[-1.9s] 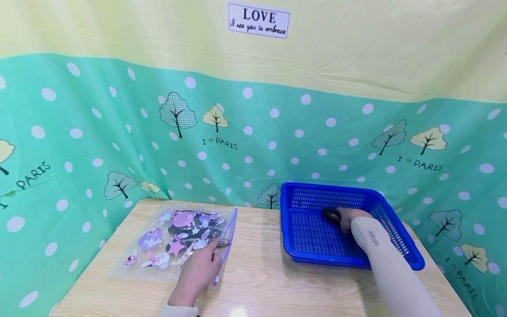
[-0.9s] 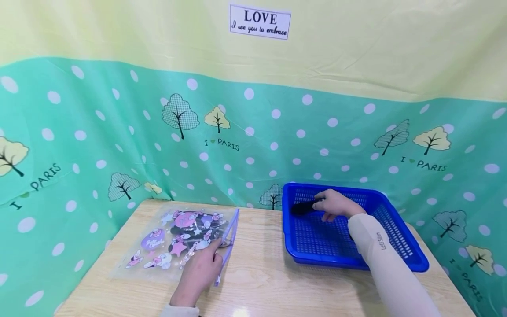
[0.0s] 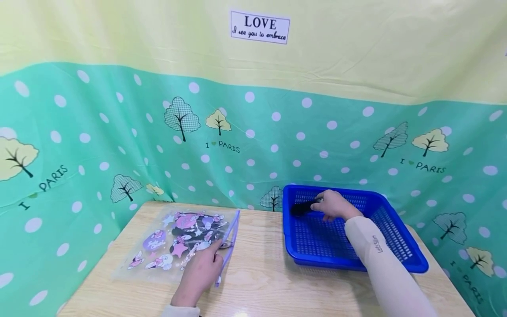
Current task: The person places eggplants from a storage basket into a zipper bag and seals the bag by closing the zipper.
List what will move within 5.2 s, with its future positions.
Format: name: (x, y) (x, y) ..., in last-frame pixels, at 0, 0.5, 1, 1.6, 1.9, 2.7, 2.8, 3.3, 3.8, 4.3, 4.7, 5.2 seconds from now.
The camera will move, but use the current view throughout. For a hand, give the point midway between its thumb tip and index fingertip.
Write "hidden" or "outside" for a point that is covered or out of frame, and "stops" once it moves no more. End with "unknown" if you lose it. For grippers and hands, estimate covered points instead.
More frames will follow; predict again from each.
dark purple eggplant: (307, 208) (315, 203) (306, 210) (268, 236) (249, 245) (226, 245) (225, 245) (218, 242) (219, 246) stops
right hand: (313, 204) (319, 202) (311, 212) (272, 238) (254, 247) (228, 247) (226, 246) (211, 248) (214, 251) (247, 239) (301, 212) unknown

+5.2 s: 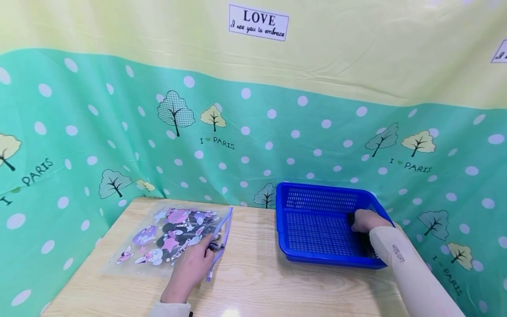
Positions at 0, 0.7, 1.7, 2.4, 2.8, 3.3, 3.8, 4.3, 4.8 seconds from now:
dark purple eggplant: (352, 232) (343, 231) (301, 209) (299, 209) (299, 209) (299, 200) (301, 190) (271, 222) (231, 231)

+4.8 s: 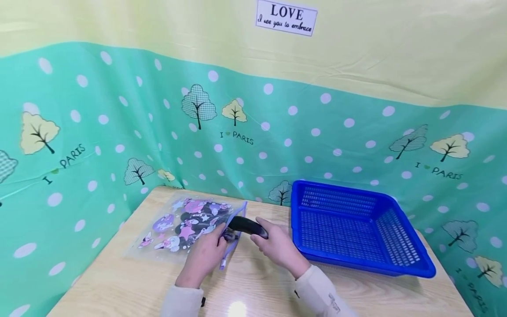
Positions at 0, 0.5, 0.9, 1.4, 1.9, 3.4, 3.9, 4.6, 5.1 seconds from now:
dark purple eggplant: (248, 225) (240, 222) (235, 226) (231, 230) (230, 226) hidden hidden hidden hidden
left hand: (221, 232) (222, 232) (221, 233) (221, 234) (220, 233) (225, 237) (223, 237) (230, 249) (229, 267)
right hand: (251, 228) (241, 225) (235, 227) (224, 233) (230, 227) (236, 257) (231, 251) (242, 253) (227, 271)

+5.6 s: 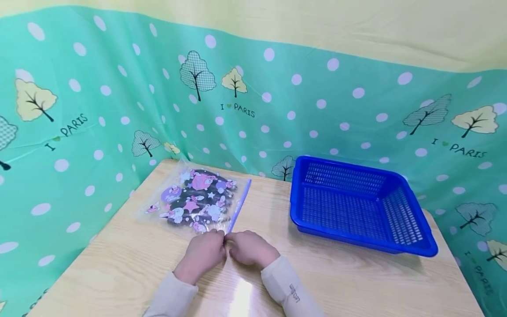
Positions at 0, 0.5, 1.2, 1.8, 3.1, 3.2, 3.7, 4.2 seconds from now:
left hand: (217, 247) (212, 201) (213, 196) (210, 192) (180, 184) (175, 184) (161, 183) unknown
right hand: (222, 246) (216, 206) (213, 193) (219, 194) (237, 197) (239, 197) (246, 197) unknown

